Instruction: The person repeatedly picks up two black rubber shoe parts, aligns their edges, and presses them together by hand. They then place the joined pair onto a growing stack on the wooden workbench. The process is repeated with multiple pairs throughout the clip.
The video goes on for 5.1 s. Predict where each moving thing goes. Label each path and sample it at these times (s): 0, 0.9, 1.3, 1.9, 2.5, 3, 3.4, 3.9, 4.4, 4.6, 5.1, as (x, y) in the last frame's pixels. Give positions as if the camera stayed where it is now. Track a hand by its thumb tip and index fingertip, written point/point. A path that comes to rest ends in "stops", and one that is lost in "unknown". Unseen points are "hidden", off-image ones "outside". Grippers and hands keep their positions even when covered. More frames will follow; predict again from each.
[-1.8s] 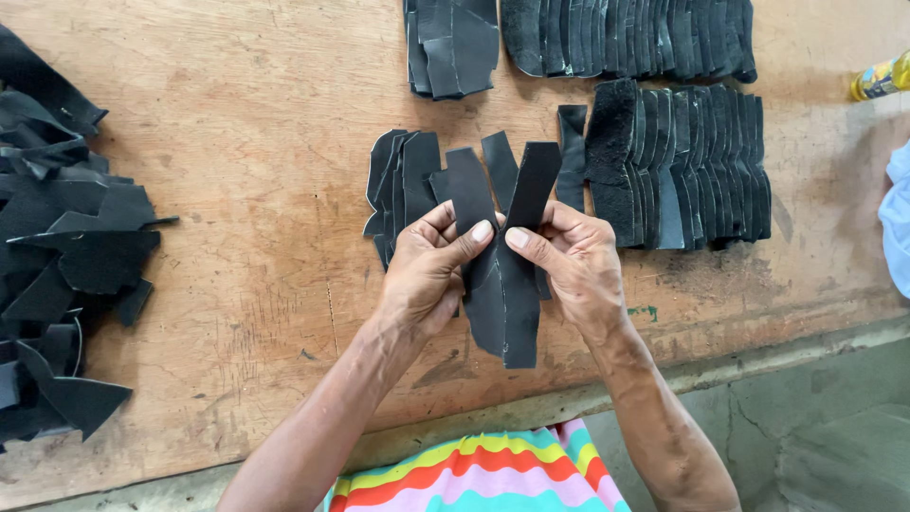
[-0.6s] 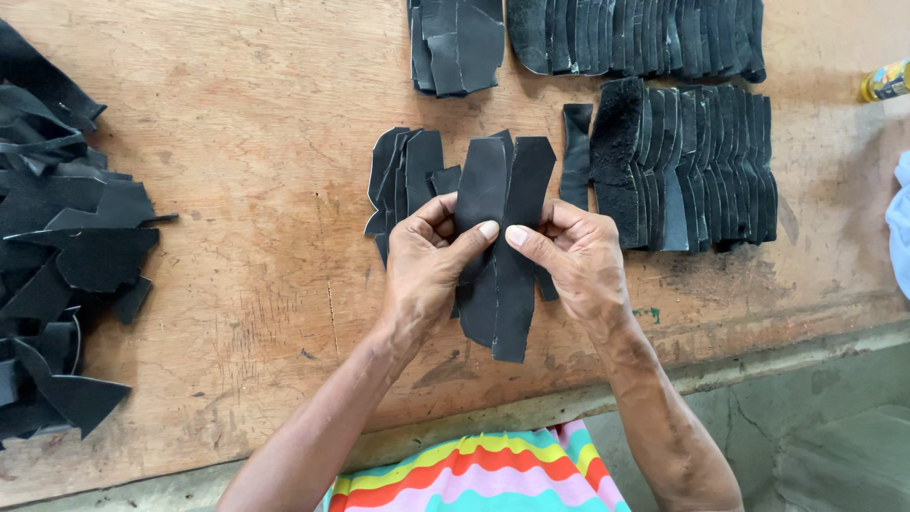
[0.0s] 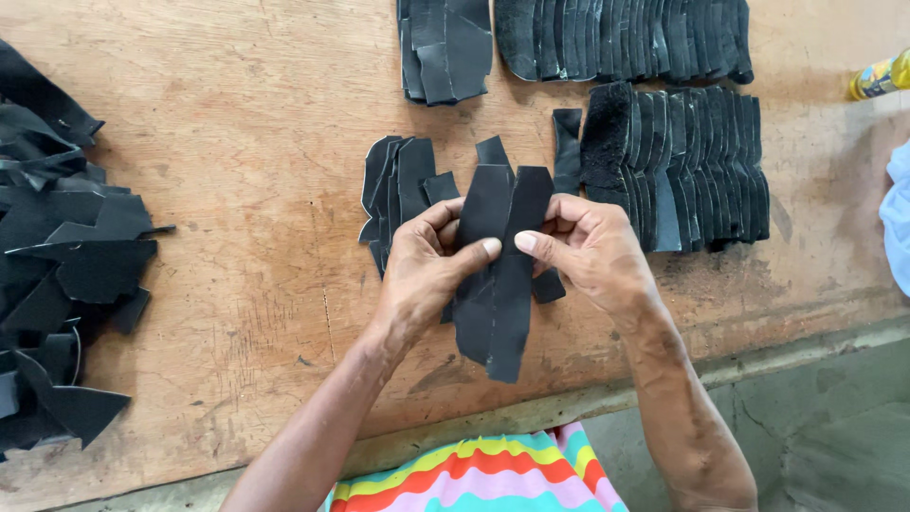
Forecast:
joined pair of black rubber pieces: (500, 270) (496, 276) (493, 281) (501, 301) (493, 293) (494, 304) (490, 303) (488, 305) (487, 310) stops
left hand: (498, 246)/(493, 205) (487, 239)/(485, 207) (488, 242)/(482, 210) (497, 261)/(495, 222) (491, 248)/(491, 224) (497, 245)/(499, 222) (489, 235)/(497, 223) (481, 229)/(498, 229) (486, 235)/(498, 238) stops
right hand: (523, 236)/(520, 226) (514, 242)/(506, 222) (509, 244)/(501, 223) (518, 247)/(516, 232) (512, 246)/(511, 228) (525, 240)/(521, 224) (519, 240)/(516, 224) (517, 244)/(512, 228) (514, 243)/(508, 235) (515, 244)/(508, 238) (514, 248)/(509, 245)

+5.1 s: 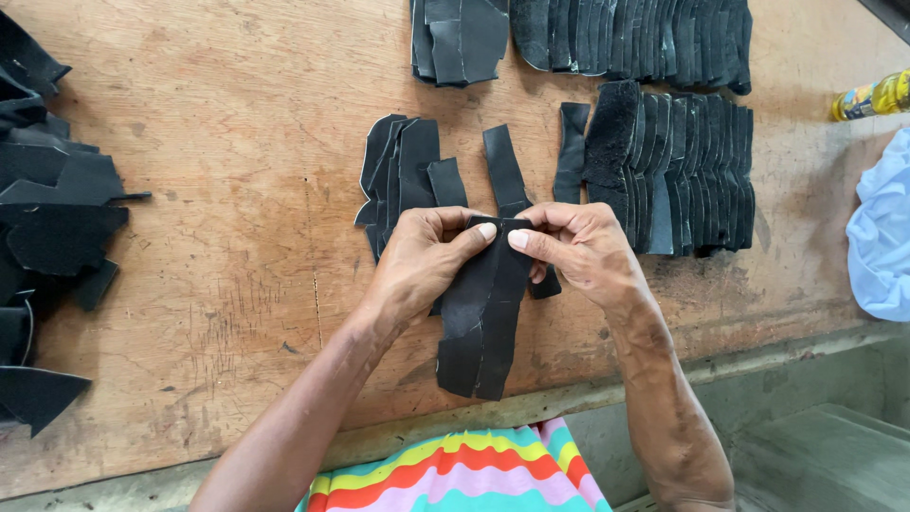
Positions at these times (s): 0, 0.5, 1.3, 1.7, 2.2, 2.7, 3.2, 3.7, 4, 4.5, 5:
joined pair of black rubber pieces: (483, 303) (484, 302) (484, 303) (481, 305) (482, 303) (485, 304) (498, 304) (494, 295) (510, 268) (534, 256) (515, 265)
left hand: (491, 227)/(502, 231) (494, 228)/(505, 230) (494, 232)/(505, 229) (494, 242)/(497, 235) (489, 242)/(497, 242) (486, 239)/(491, 225) (490, 245)/(498, 228) (495, 253)/(495, 221) (476, 234)/(473, 208) (506, 257)/(507, 218) (507, 261)/(510, 228)
right hand: (516, 236)/(509, 233) (517, 236)/(510, 233) (515, 237)/(507, 237) (516, 245)/(513, 238) (511, 239)/(509, 236) (502, 233)/(503, 234) (517, 238)/(513, 231) (510, 237)/(509, 229) (539, 231)/(530, 219) (553, 263)/(543, 233) (527, 256)/(531, 233)

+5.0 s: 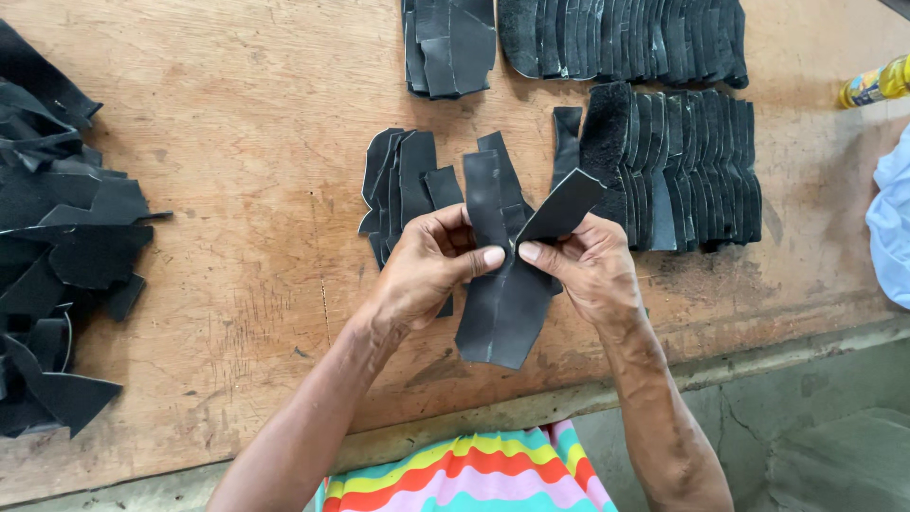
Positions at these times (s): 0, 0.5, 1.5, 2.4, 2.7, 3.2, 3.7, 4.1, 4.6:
left hand: (502, 258)/(505, 225) (500, 250)/(497, 224) (501, 243)/(495, 222) (497, 244)/(494, 221) (498, 249)/(499, 205) (499, 243)/(501, 225) (497, 245)/(497, 219) (500, 257)/(502, 231) (495, 238)/(496, 215)
right hand: (524, 253)/(526, 229) (524, 251)/(525, 218) (519, 249)/(511, 230) (515, 247)/(510, 241) (510, 252)/(508, 249) (520, 247)/(515, 210) (514, 251)/(514, 212) (513, 258)/(509, 222) (517, 248)/(515, 210)

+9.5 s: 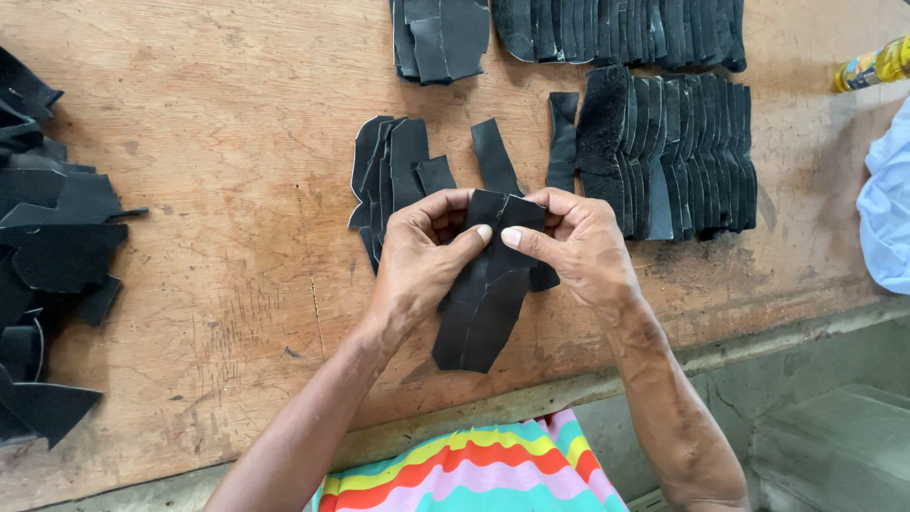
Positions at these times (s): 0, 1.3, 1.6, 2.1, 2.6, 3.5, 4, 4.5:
joined pair of black rubber pieces: (488, 279) (487, 283) (486, 283) (486, 285) (485, 284) (485, 286) (496, 283) (500, 293)
left hand: (490, 228)/(490, 199) (487, 225)/(485, 202) (481, 224)/(482, 205) (483, 222)/(482, 202) (488, 225)/(485, 203) (487, 220)/(493, 213) (490, 216)/(500, 208) (494, 225)/(502, 226)
right hand: (511, 234)/(508, 211) (513, 229)/(505, 216) (510, 227)/(500, 216) (509, 228)/(499, 217) (510, 229)/(500, 219) (504, 225)/(498, 228) (517, 218)/(505, 227) (511, 229)/(506, 240)

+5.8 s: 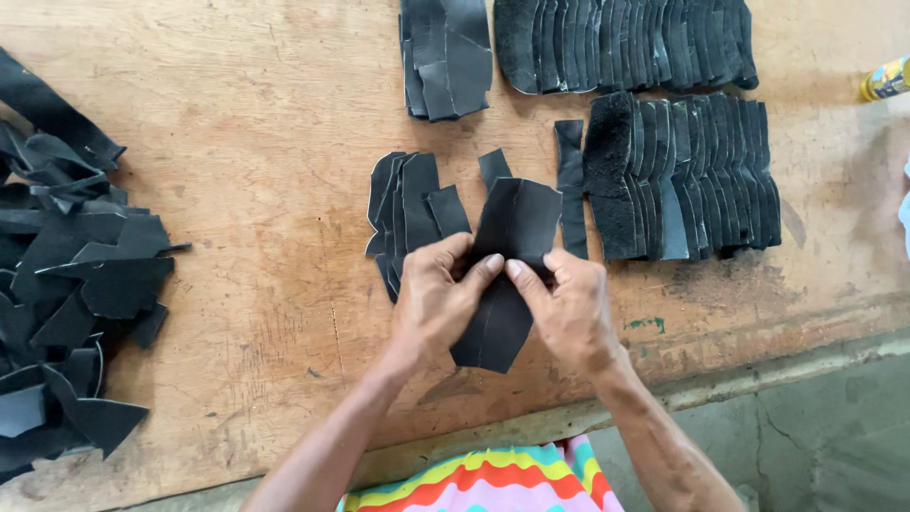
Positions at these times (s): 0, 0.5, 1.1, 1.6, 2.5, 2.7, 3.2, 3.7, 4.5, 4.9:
joined pair of black rubber pieces: (505, 273) (485, 225) (445, 20) stops
narrow black rubber strip: (446, 210) (446, 210) (446, 210) (465, 254) (495, 232) (498, 268) (511, 249) (503, 234) (535, 243) (538, 249)
tapered black rubber strip: (419, 203) (419, 203) (419, 203) (419, 203) (419, 203) (419, 203) (423, 199) (469, 227) (459, 210) (485, 242)
left hand: (496, 261)/(488, 263) (467, 218)/(462, 179) (431, 186)/(418, 147) (403, 169)/(411, 140) (408, 174)/(401, 146) (431, 228)/(388, 164) (423, 228)/(400, 185) (427, 254)/(449, 220) (452, 216)/(458, 203) (486, 242)/(488, 207)
right hand: (511, 264)/(518, 270) (499, 232)/(512, 184) (454, 12)/outside (455, 209)/(448, 165) (501, 202)/(505, 179) (505, 230)/(508, 205) (527, 206)/(529, 198) (514, 208)/(518, 185) (537, 244)/(545, 223) (538, 250)/(538, 224)

